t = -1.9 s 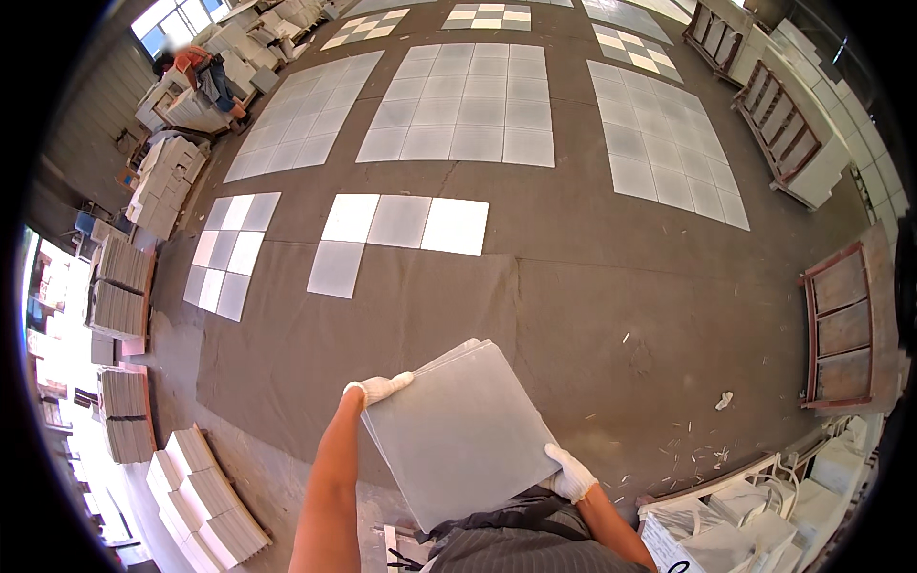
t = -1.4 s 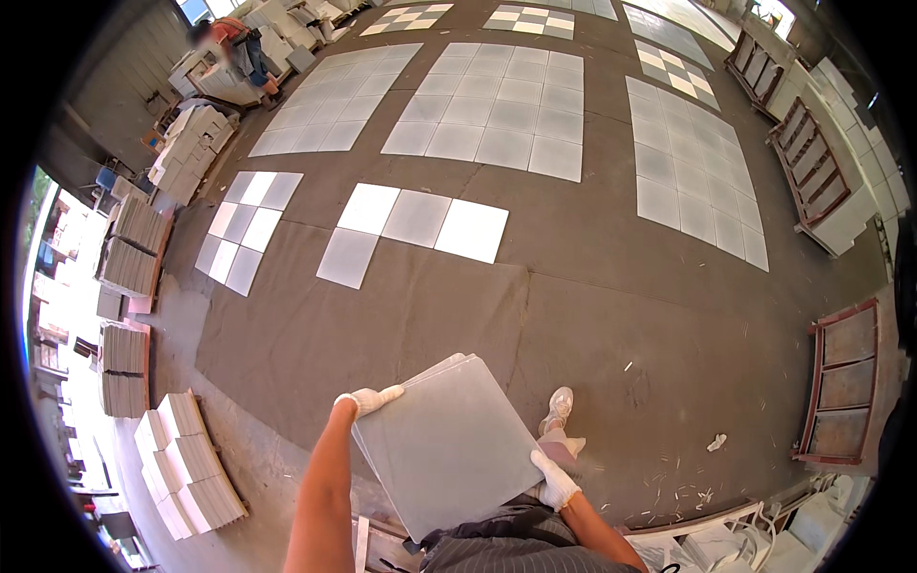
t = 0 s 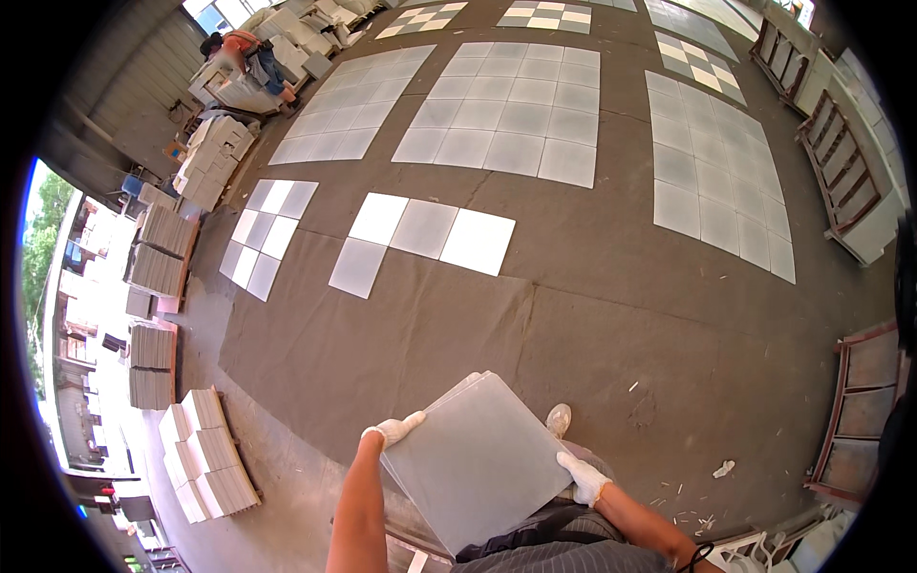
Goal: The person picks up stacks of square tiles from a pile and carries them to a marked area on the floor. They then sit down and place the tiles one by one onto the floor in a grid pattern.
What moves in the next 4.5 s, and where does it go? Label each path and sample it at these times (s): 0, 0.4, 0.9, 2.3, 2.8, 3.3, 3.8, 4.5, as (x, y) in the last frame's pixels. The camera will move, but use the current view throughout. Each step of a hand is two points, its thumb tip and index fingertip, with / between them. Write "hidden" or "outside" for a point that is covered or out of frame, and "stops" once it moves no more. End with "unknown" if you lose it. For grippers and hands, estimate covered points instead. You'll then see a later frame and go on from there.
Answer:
stack of grey square tiles: (476, 460) (442, 439) (478, 414) (521, 371) (520, 357) stops
left hand: (423, 415)/(410, 434) (402, 395)/(389, 415) (430, 394)/(417, 417) (482, 373)/(475, 390) (483, 361)/(477, 376) stops
right hand: (557, 456)/(548, 457) (521, 440)/(521, 445) (539, 394)/(542, 404) (554, 363)/(556, 377) (550, 360)/(557, 364) (553, 361)/(556, 363) (565, 360)/(565, 367) (565, 361)/(565, 367)

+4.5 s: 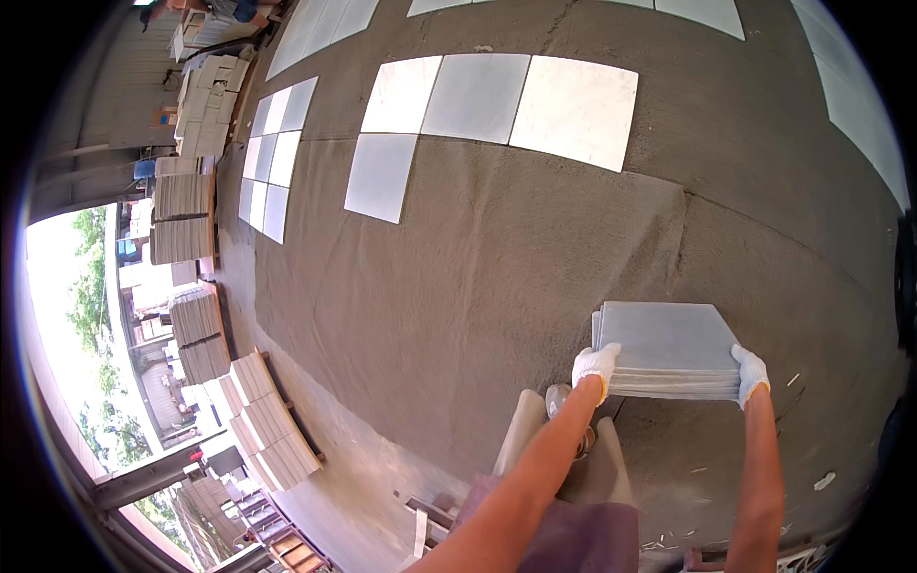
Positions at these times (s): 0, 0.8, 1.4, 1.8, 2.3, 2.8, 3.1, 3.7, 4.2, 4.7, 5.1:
stack of grey square tiles: (666, 348) (655, 370) stops
grey square tile: hidden hidden (655, 362) (650, 360) (644, 362) (635, 365) (637, 369) (647, 386) (665, 424) (675, 400) (678, 405)
left hand: (613, 346)/(599, 353) (607, 396)/(587, 381) (603, 406)/(587, 396) (606, 396)/(592, 378) (599, 377)/(579, 365) (588, 359)/(576, 358) (586, 366)/(573, 366) (586, 371)/(583, 368) (621, 457)/(633, 426) (649, 441)/(646, 422) (654, 449)/(656, 423)
right hand: (735, 347)/(730, 351) (704, 405)/(714, 394) (692, 401)/(708, 390) (685, 387)/(711, 384) (667, 394)/(693, 401) (662, 408)/(673, 421) (620, 418)/(609, 420) (610, 422)/(616, 415) (618, 424)/(620, 414) (601, 390)/(606, 383) (619, 401)/(625, 388)

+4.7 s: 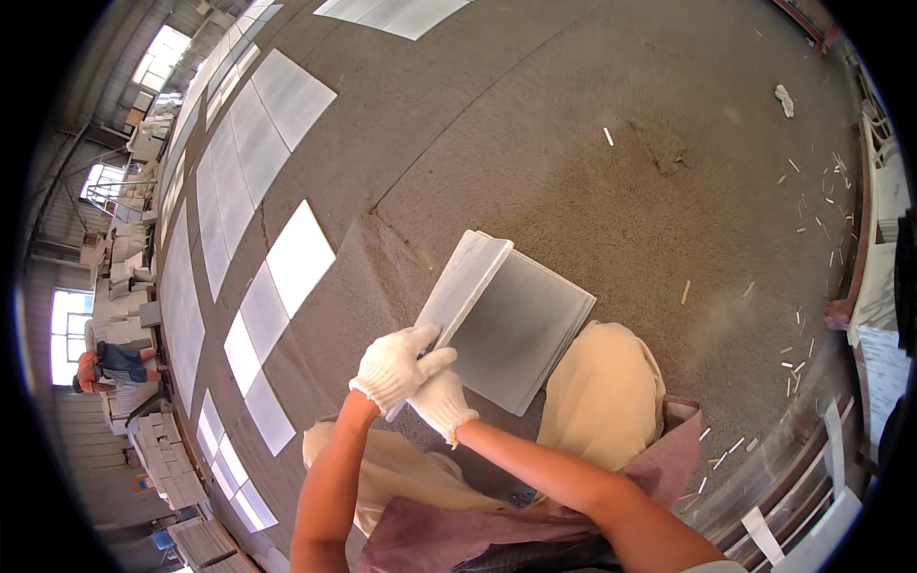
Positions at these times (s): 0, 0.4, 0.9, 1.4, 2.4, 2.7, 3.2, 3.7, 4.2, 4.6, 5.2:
grey square tile: (458, 304) (461, 304) (498, 316) (528, 319) (472, 326) (437, 320) (407, 338) (358, 339) (359, 329) stops
left hand: (450, 355)/(434, 348) (473, 353)/(455, 338) (396, 358)/(394, 356) (404, 355)/(402, 349) (362, 308)/(389, 323) (339, 326)/(371, 338) (342, 369)/(355, 374) (317, 379)/(331, 383) (319, 369)/(333, 375) stops
right hand: (404, 379)/(412, 371) (417, 367)/(424, 355) (473, 371)/(480, 351) (551, 374)/(550, 357) (510, 357)/(516, 336) (491, 343)/(497, 321) (418, 354)/(429, 339) (368, 334)/(385, 318) (365, 322)/(386, 301) stops

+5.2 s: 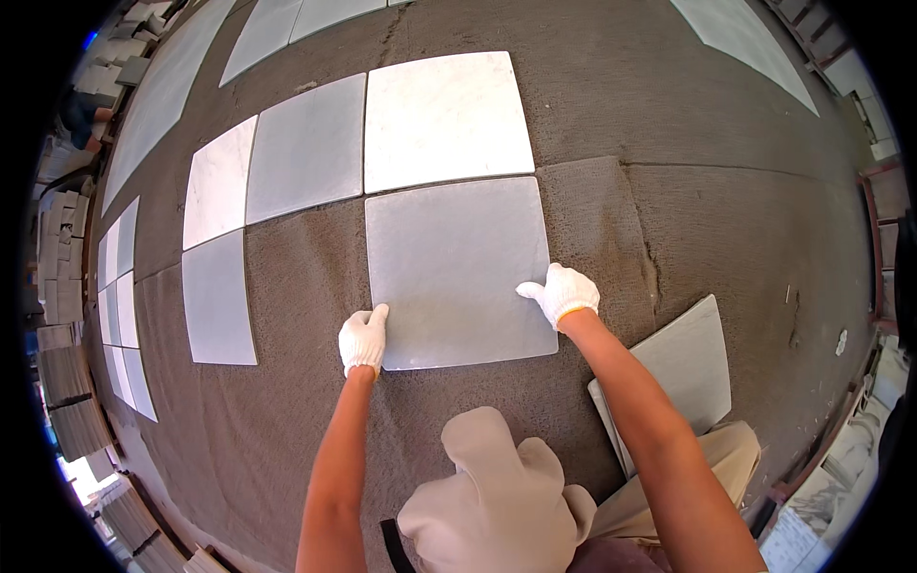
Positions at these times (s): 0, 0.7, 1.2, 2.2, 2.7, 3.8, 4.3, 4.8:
grey square tile: (460, 272) (462, 273) (463, 276) (661, 302) (808, 360) (766, 392) stops
grey square tile: hidden hidden hidden (661, 395) (661, 395) (676, 392) (687, 384) (562, 311)
left hand: (382, 308)/(375, 319) (383, 306)/(379, 323) (384, 310)/(384, 328) (591, 248)/(588, 253) (625, 335)/(609, 321) (643, 343)/(610, 346) (634, 357)/(609, 364) (451, 339)/(446, 367)
right hand: (521, 288)/(556, 285) (526, 286)/(558, 283) (535, 284)/(566, 277) (782, 365)/(753, 332) (812, 395)/(809, 386) (671, 462)/(660, 472) (699, 444)/(694, 429) (639, 347)/(639, 337)

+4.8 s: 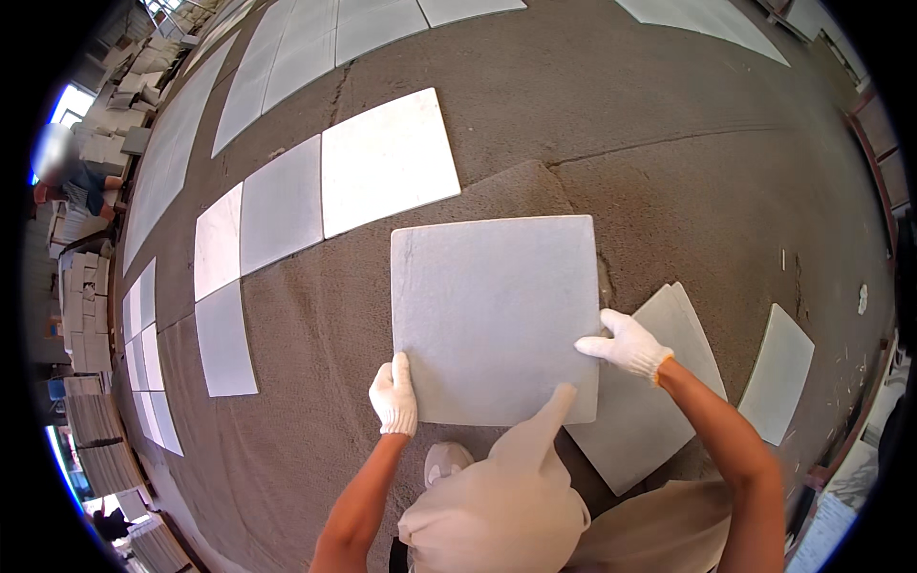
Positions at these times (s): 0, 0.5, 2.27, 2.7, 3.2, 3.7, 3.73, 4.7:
grey square tile: (496, 319) (415, 305) (409, 298) stops
left hand: (399, 357)/(402, 383) (346, 352)/(355, 378) (345, 340)/(353, 362) (347, 341)/(349, 365) (345, 343)/(343, 357) (359, 344)/(344, 335) (374, 350)/(359, 336) (472, 357)/(466, 335)
right hand: (581, 346)/(589, 336) (481, 306)/(507, 296) (478, 271)/(502, 287) (478, 272)/(502, 287) (478, 270)/(502, 285) (482, 271)/(507, 283) (482, 270)/(507, 282) (666, 386)/(685, 379)

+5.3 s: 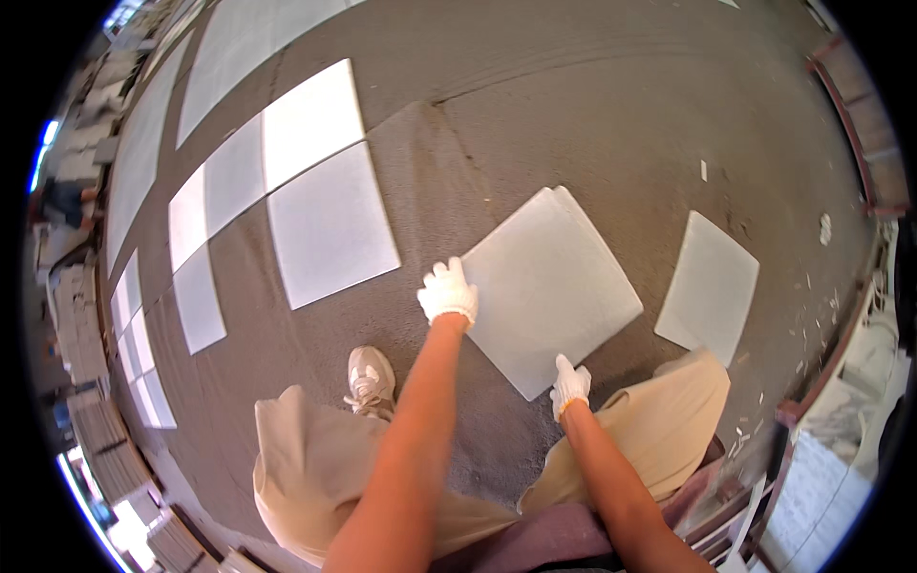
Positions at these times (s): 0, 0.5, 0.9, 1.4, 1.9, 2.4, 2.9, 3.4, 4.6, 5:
grey square tile: (546, 292) (547, 291) (542, 293) (535, 300) (552, 284) (578, 264) (560, 269) (332, 306) (280, 381) (293, 380)
left hand: (472, 288)/(454, 268) (468, 292)/(450, 278) (473, 285)/(442, 278) (436, 240)/(442, 251) (474, 285)/(480, 276) (519, 265)/(514, 258) (515, 259)/(512, 251) (284, 350)/(301, 323) (286, 431)/(285, 418) (297, 427)/(299, 415)
right hand: (558, 357)/(571, 363) (551, 357)/(566, 362) (560, 351)/(572, 365) (567, 352)/(553, 346) (582, 329)/(575, 318) (637, 296)/(616, 278) (628, 309)/(615, 287) (371, 369)/(375, 332) (310, 402)/(315, 386) (320, 400)/(333, 395)

